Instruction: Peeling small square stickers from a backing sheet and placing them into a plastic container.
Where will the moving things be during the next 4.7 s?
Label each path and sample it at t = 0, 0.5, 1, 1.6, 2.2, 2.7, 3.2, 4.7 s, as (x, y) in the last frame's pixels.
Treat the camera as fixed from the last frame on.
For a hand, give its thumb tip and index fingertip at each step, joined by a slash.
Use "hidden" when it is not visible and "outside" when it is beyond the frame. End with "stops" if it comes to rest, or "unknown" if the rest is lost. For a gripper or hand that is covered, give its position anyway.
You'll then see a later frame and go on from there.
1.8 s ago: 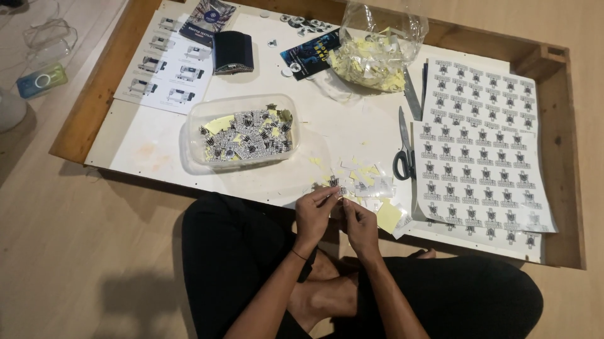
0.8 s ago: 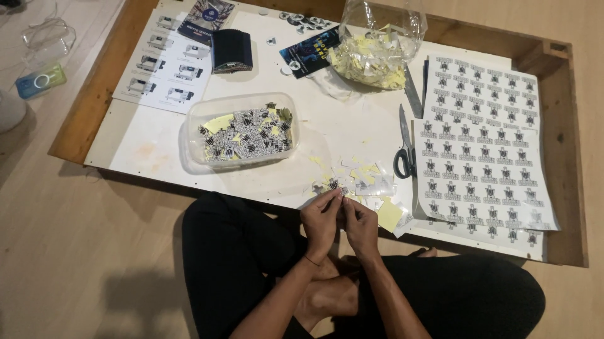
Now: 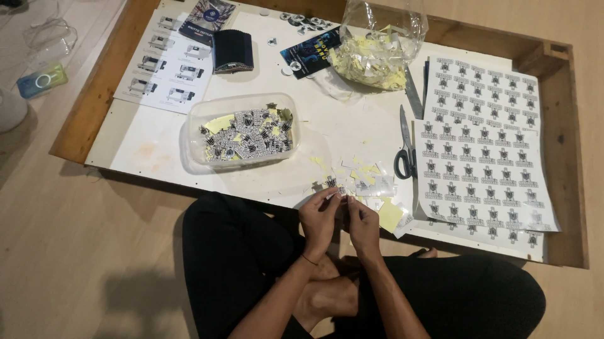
right hand: (350, 197)/(341, 217) (345, 197)/(338, 222) (346, 197)/(337, 220) (345, 197)/(336, 218) (345, 196)/(333, 215) (346, 196)/(337, 219) (347, 195)/(341, 219) (347, 198)/(335, 206)

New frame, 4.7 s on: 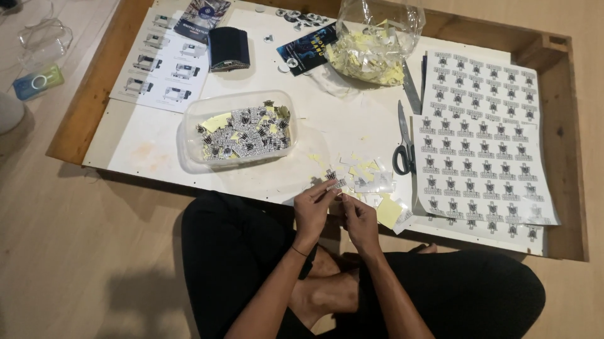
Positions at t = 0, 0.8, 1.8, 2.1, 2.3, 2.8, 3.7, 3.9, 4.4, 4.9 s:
small square sticker with black logo: (332, 180) (337, 182) (338, 182) (338, 182) (338, 182) (337, 182) (335, 194) (334, 195) (334, 197) (340, 185)
right hand: (346, 196)/(334, 204) (347, 194)/(339, 216) (343, 194)/(341, 218) (344, 196)/(337, 215) (343, 197)/(337, 215) (347, 197)/(337, 208) (332, 206)/(333, 205) (334, 206)/(333, 205) (341, 204)/(339, 202) (335, 203)/(335, 207)

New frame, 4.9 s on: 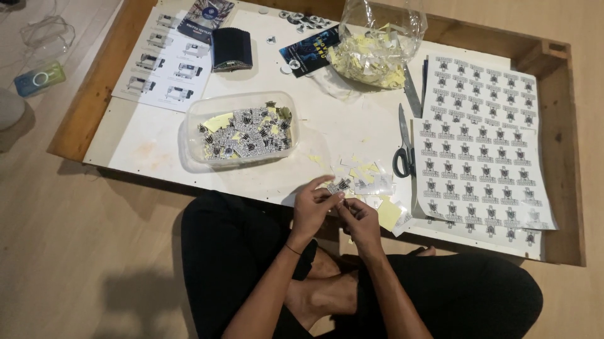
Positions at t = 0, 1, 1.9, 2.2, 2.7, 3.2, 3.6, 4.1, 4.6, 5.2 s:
small square sticker with black logo: (341, 186) (341, 183) (342, 184) (343, 186) (343, 188) (343, 190) (345, 192) (345, 190) (339, 196) (329, 188)
left hand: (342, 195)/(334, 179) (337, 189)/(331, 186) (338, 191)/(333, 188) (338, 192)/(333, 187) (337, 192)/(331, 186) (336, 192)/(332, 187) (336, 193)/(332, 187) (343, 194)/(340, 196) (341, 202)/(343, 202) (332, 189)/(328, 186)
right hand: (336, 205)/(335, 209) (344, 200)/(335, 214) (340, 200)/(332, 207) (339, 206)/(336, 201) (340, 203)/(334, 199) (342, 203)/(336, 198) (340, 204)/(336, 200) (339, 204)/(340, 200) (352, 200)/(350, 197) (349, 198)/(338, 196)

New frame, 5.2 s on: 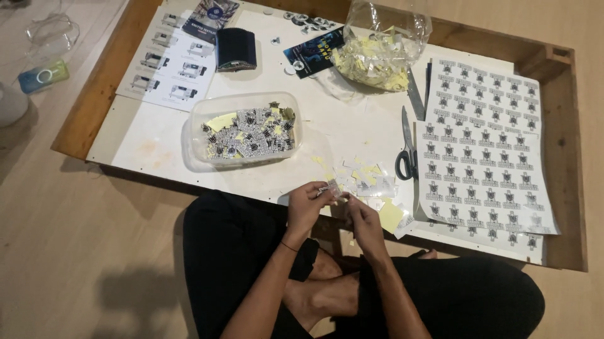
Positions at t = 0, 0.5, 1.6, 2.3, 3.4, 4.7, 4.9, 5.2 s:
left hand: (333, 190)/(329, 187) (337, 191)/(334, 189) (337, 190)/(334, 189) (337, 188)/(334, 188) (337, 193)/(336, 186) (341, 198)/(339, 194) stops
right hand: (351, 199)/(340, 198) (344, 204)/(335, 206) (344, 203)/(336, 210) (344, 204)/(334, 208) (343, 208)/(339, 224) (338, 210)/(339, 205) (341, 213)/(341, 203) (343, 206)/(341, 202)

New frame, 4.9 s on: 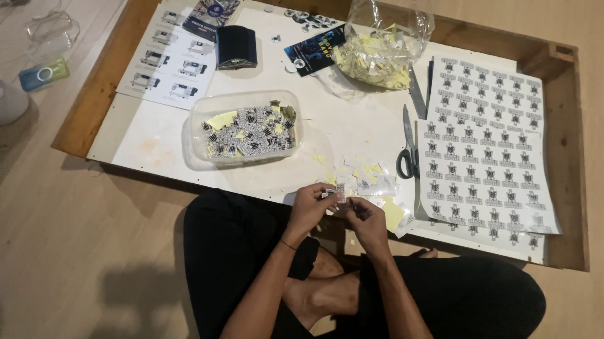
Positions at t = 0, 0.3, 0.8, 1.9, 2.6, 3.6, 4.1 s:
small square sticker with black logo: (335, 194) (339, 195) (324, 156) hidden hidden hidden hidden
square logo sticker with yellow backing: (394, 216) (394, 216) (394, 216) (386, 211) (353, 197) (354, 201) (369, 209)
left hand: (340, 196)/(339, 191) (341, 195)/(341, 196) (348, 188)/(353, 199) (332, 192)/(340, 196) (343, 198)/(338, 194) (348, 205)/(347, 190) (353, 218)/(355, 212)
right hand: (343, 213)/(342, 202) (345, 205)/(343, 201) (330, 163)/(327, 157) (372, 225)/(389, 202) (358, 210)/(361, 197) (360, 201)/(363, 199) (363, 200)/(362, 200)

